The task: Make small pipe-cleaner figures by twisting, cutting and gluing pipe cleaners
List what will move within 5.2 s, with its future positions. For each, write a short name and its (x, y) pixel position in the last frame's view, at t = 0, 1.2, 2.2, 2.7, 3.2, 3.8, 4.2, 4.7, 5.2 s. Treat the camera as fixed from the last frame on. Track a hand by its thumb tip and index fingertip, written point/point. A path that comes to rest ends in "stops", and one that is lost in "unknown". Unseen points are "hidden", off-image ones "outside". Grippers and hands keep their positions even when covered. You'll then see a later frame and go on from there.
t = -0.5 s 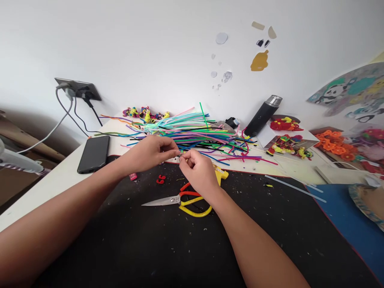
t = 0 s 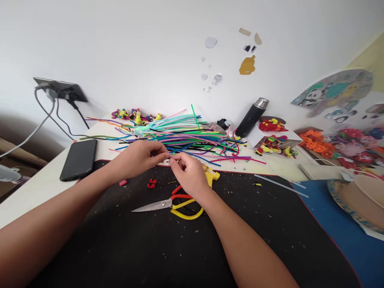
short thin yellowish wire: (170, 158) (182, 151) (157, 168) (155, 170) (162, 166) (160, 167) (157, 168) (155, 170) (151, 174)
left hand: (170, 155)/(164, 161) (125, 117)/(124, 125) unknown
right hand: (171, 161)/(171, 165) (186, 146)/(187, 155) (159, 171)/(158, 171) (156, 173)/(157, 173) (167, 167)/(165, 172) (165, 167)/(163, 174) (163, 169)/(160, 175) (161, 171)/(158, 176) (157, 177)/(156, 178)

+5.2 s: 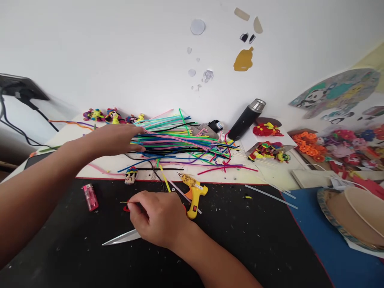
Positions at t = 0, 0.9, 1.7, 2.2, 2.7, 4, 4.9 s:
short thin yellowish wire: (124, 202) (176, 164) hidden hidden (149, 183) (123, 206) (128, 197)
bundle of multicolored pipe cleaners: (168, 139) (167, 142) (159, 142) (159, 142) (164, 142) (172, 130) (161, 135)
red and yellow scissors: (137, 234) (137, 234) (163, 236) (176, 238) (140, 235) stops
left hand: (144, 146)/(146, 134) (140, 151)/(136, 146) unknown
right hand: (131, 207)/(130, 207) (179, 162)/(176, 167) (168, 169)/(165, 172) (160, 176)/(158, 182) (152, 183)/(150, 190) (130, 209)/(128, 210) (133, 201)/(131, 202)

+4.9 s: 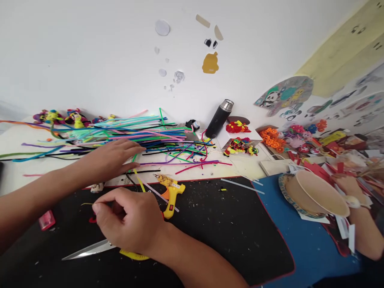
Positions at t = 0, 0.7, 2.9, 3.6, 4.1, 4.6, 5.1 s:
short thin yellowish wire: (88, 204) (87, 201) hidden hidden hidden hidden (104, 197)
pen with blue grip: hidden hidden hidden hidden (223, 152) (159, 139) (89, 181)
long crimson pipe cleaner: (203, 164) (203, 164) (225, 176) (224, 180) (212, 185) stops
left hand: (140, 162)/(145, 151) (181, 164)/(187, 158) (211, 166)/(208, 165) (212, 165)/(217, 163) (226, 152)/(227, 152) (164, 135)/(160, 136) (100, 172)/(104, 167)

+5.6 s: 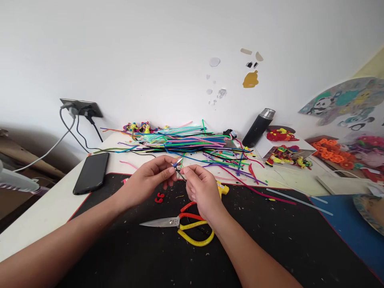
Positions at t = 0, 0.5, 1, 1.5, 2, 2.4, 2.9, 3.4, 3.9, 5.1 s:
left hand: (180, 168)/(179, 168) (183, 166)/(181, 165) (181, 166)/(182, 165) (183, 169)/(179, 168) (183, 170)/(179, 169) (182, 171)/(177, 170) (178, 172)/(175, 173) (172, 173)/(175, 173) (179, 172)/(176, 172) (179, 169)/(178, 166)
right hand: (183, 166)/(182, 174) (184, 167)/(183, 174) (182, 168)/(182, 176) (182, 169)/(184, 179) (181, 168)/(184, 179) (179, 170)/(181, 177) (178, 172)/(179, 180) (176, 176)/(173, 180) (178, 170)/(179, 175) (181, 167)/(182, 176)

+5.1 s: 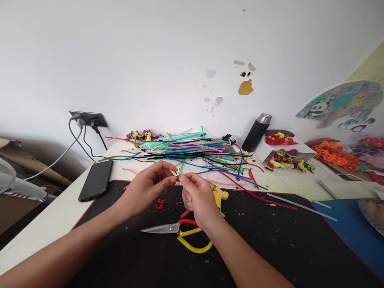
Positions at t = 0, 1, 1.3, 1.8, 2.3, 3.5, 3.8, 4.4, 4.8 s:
left hand: (178, 175)/(177, 172) (179, 177)/(179, 177) (179, 177)/(178, 178) (178, 178)/(175, 180) (174, 178)/(174, 180) (177, 179)/(172, 180) stops
right hand: (179, 173)/(181, 181) (177, 176)/(179, 183) (178, 176)/(178, 182) (176, 178)/(175, 184) (176, 182)/(174, 184) (174, 180)/(174, 179) (175, 178)/(173, 181) (176, 177)/(176, 178) (178, 174)/(177, 178)

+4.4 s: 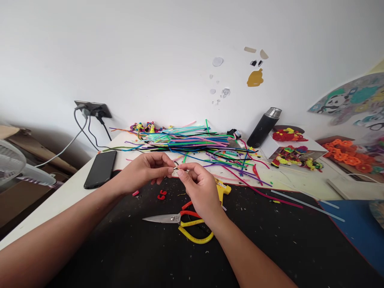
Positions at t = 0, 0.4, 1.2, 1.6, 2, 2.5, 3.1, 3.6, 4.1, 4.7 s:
short thin yellowish wire: (176, 168) (178, 168) (176, 169) (177, 171) (178, 171) (179, 170) (178, 168) (178, 168) (177, 170) (170, 176)
pen with blue grip: (173, 168) (174, 168) (173, 169) hidden hidden hidden (173, 168) (173, 168) (158, 163) hidden
left hand: (175, 171)/(173, 170) (176, 170)/(174, 169) (177, 172)/(174, 171) (182, 175)/(176, 177) (180, 175)/(177, 179) (181, 171)/(178, 173) (177, 169)/(176, 170) (177, 169)/(180, 159) (159, 162)/(159, 164) (156, 161)/(154, 162)
right hand: (178, 169)/(178, 170) (181, 166)/(179, 170) (176, 170)/(178, 174) (176, 169)/(182, 177) (178, 168)/(183, 178) (179, 166)/(181, 176) (177, 169)/(179, 175) (179, 168)/(182, 174) (179, 168)/(182, 175) (171, 175)/(174, 182)

